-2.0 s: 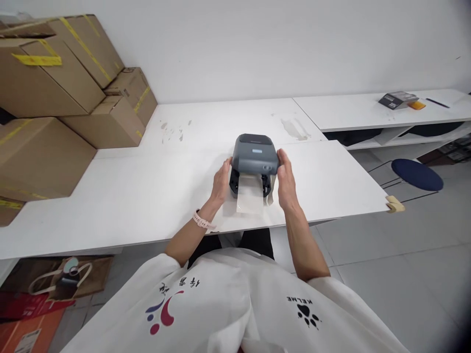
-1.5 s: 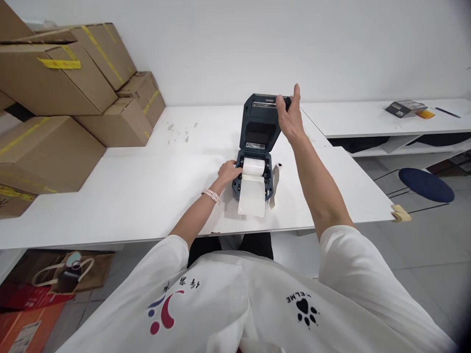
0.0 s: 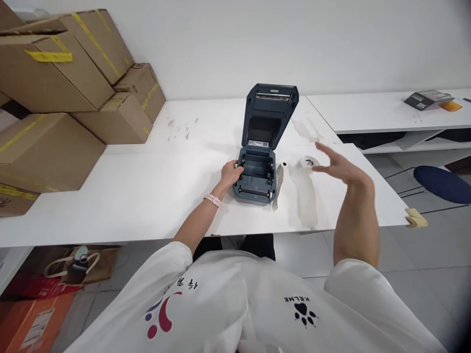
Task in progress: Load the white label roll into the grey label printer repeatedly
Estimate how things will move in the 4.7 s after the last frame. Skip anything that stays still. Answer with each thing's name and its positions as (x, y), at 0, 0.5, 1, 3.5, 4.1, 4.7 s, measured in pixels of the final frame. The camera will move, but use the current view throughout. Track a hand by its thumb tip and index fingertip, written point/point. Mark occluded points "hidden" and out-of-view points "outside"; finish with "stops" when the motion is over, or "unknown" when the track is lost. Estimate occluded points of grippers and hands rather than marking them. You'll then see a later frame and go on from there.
grey label printer: (258, 153) (258, 153) (259, 152) (257, 166) (257, 169) (257, 171)
small white label roll: (283, 167) (284, 165) (293, 155) (251, 201) (251, 201) (253, 207)
left hand: (240, 170)/(244, 165) (241, 169)/(243, 165) (241, 169)/(244, 166) (227, 167)/(234, 169) (248, 178)/(244, 170) (254, 205)/(249, 214)
right hand: (310, 165)/(312, 144) (283, 169)/(287, 151) (288, 159)/(282, 143) unknown

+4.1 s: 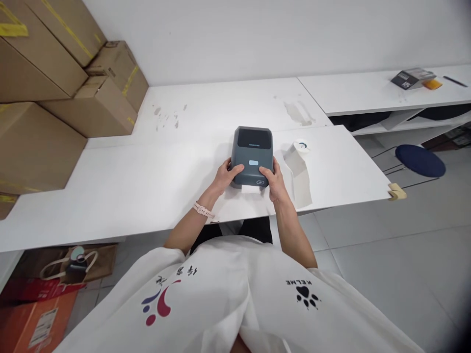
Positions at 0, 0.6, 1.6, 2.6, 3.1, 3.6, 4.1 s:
grey label printer: (252, 157) (252, 158) (252, 143) stops
large white label roll: (300, 151) (300, 151) (300, 151) (300, 151) (300, 151) (300, 151) (291, 135)
small white label roll: (251, 189) (251, 193) (250, 161) (269, 147) (273, 146) stops
left hand: (244, 165)/(239, 159) (251, 192)/(247, 201) (240, 151)/(233, 141) (235, 158)/(239, 148) stops
right hand: (261, 168)/(270, 154) (258, 164)/(271, 147) (280, 105)/(297, 84) (269, 153)/(262, 144) (271, 153)/(269, 145) (311, 150)/(304, 137) (279, 150)/(279, 145)

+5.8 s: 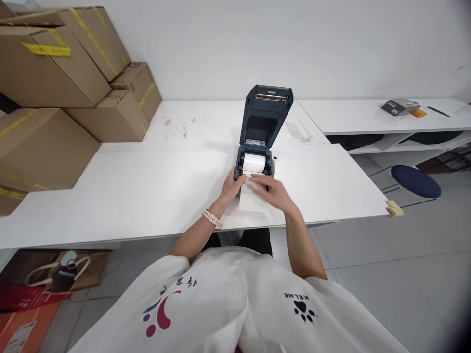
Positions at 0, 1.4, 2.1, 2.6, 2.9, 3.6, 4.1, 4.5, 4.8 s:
grey label printer: hidden (256, 165) (257, 167) (257, 165) (256, 167) (257, 150) (259, 142) (254, 144) (256, 151)
large white label roll: (255, 164) (255, 164) (253, 203) (251, 203) (251, 203) (251, 203) (255, 163) (267, 159) (304, 160)
right hand: (255, 183)/(251, 174) (267, 182)/(262, 169) (268, 182)/(263, 170) (256, 184)/(257, 173) (268, 191)/(275, 175) (282, 109)/(295, 87) (248, 162)/(247, 151) (264, 172)/(256, 143) (299, 171)/(299, 154)

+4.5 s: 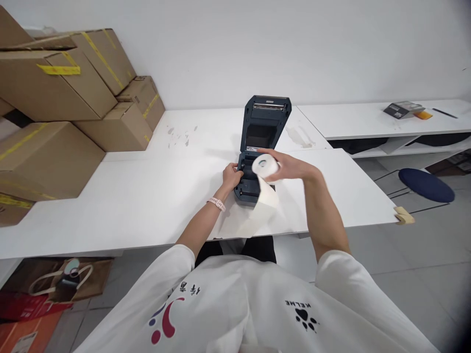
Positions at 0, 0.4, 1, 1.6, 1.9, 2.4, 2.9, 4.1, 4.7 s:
grey label printer: (255, 150) (256, 157) (257, 157) (256, 157) (256, 150) (256, 157) (257, 158) (256, 173) (258, 173)
large white label roll: (265, 169) (303, 169) (297, 167) stops
small white label roll: (277, 165) (277, 165) (277, 162) (271, 163) (254, 173) (251, 174) (253, 176) (254, 203) (254, 203)
left hand: (241, 173)/(240, 166) (242, 173)/(240, 166) (242, 173)/(240, 166) (242, 173)/(240, 166) (242, 173)/(239, 166) (242, 173)/(239, 166) (247, 171)/(240, 165) (234, 172)/(240, 178) (245, 186)/(239, 182)
right hand: (265, 179)/(256, 150) (300, 176)/(300, 159) (280, 167)/(273, 162) (274, 168)/(268, 164) (254, 173)/(247, 165) (250, 200)/(246, 187) (245, 207)/(245, 187) (271, 175)/(270, 170) (266, 183)/(274, 171)

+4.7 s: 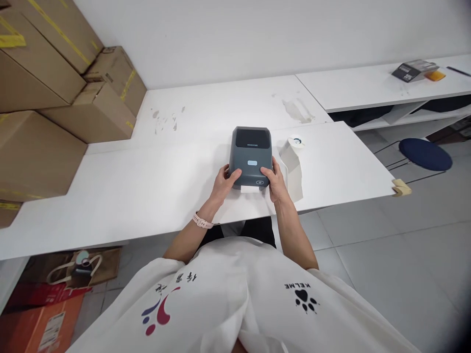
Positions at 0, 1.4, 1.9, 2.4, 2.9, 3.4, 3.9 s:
grey label printer: (252, 157) (252, 144) (250, 138) stops
small white label roll: (250, 189) (250, 189) (250, 189) (260, 150) (276, 143) stops
left hand: (239, 172)/(233, 168) (234, 156)/(228, 146) (238, 158)/(235, 147) (235, 158)/(236, 146) stops

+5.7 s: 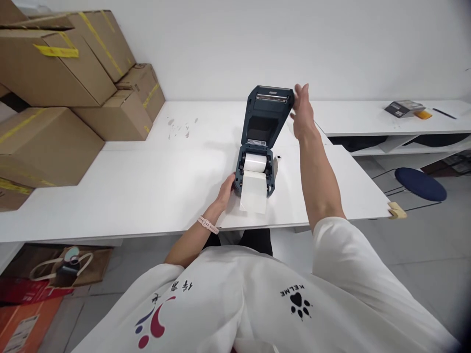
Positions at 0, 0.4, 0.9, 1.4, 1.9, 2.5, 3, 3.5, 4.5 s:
grey label printer: (257, 150) (258, 163) (258, 164) (257, 166) (257, 166) (257, 166) (259, 149) stops
large white label roll: (255, 164) (255, 164) (255, 164) (255, 164) (251, 204) (255, 163) (255, 163) (255, 163) (312, 166)
right hand: (305, 89)/(293, 87) (277, 158)/(266, 160) (271, 181)/(263, 168) (271, 179)/(262, 171) (260, 178)/(256, 172) (270, 185)/(275, 170) (286, 135)/(297, 116) (283, 101)/(295, 80) (305, 174)/(309, 155)

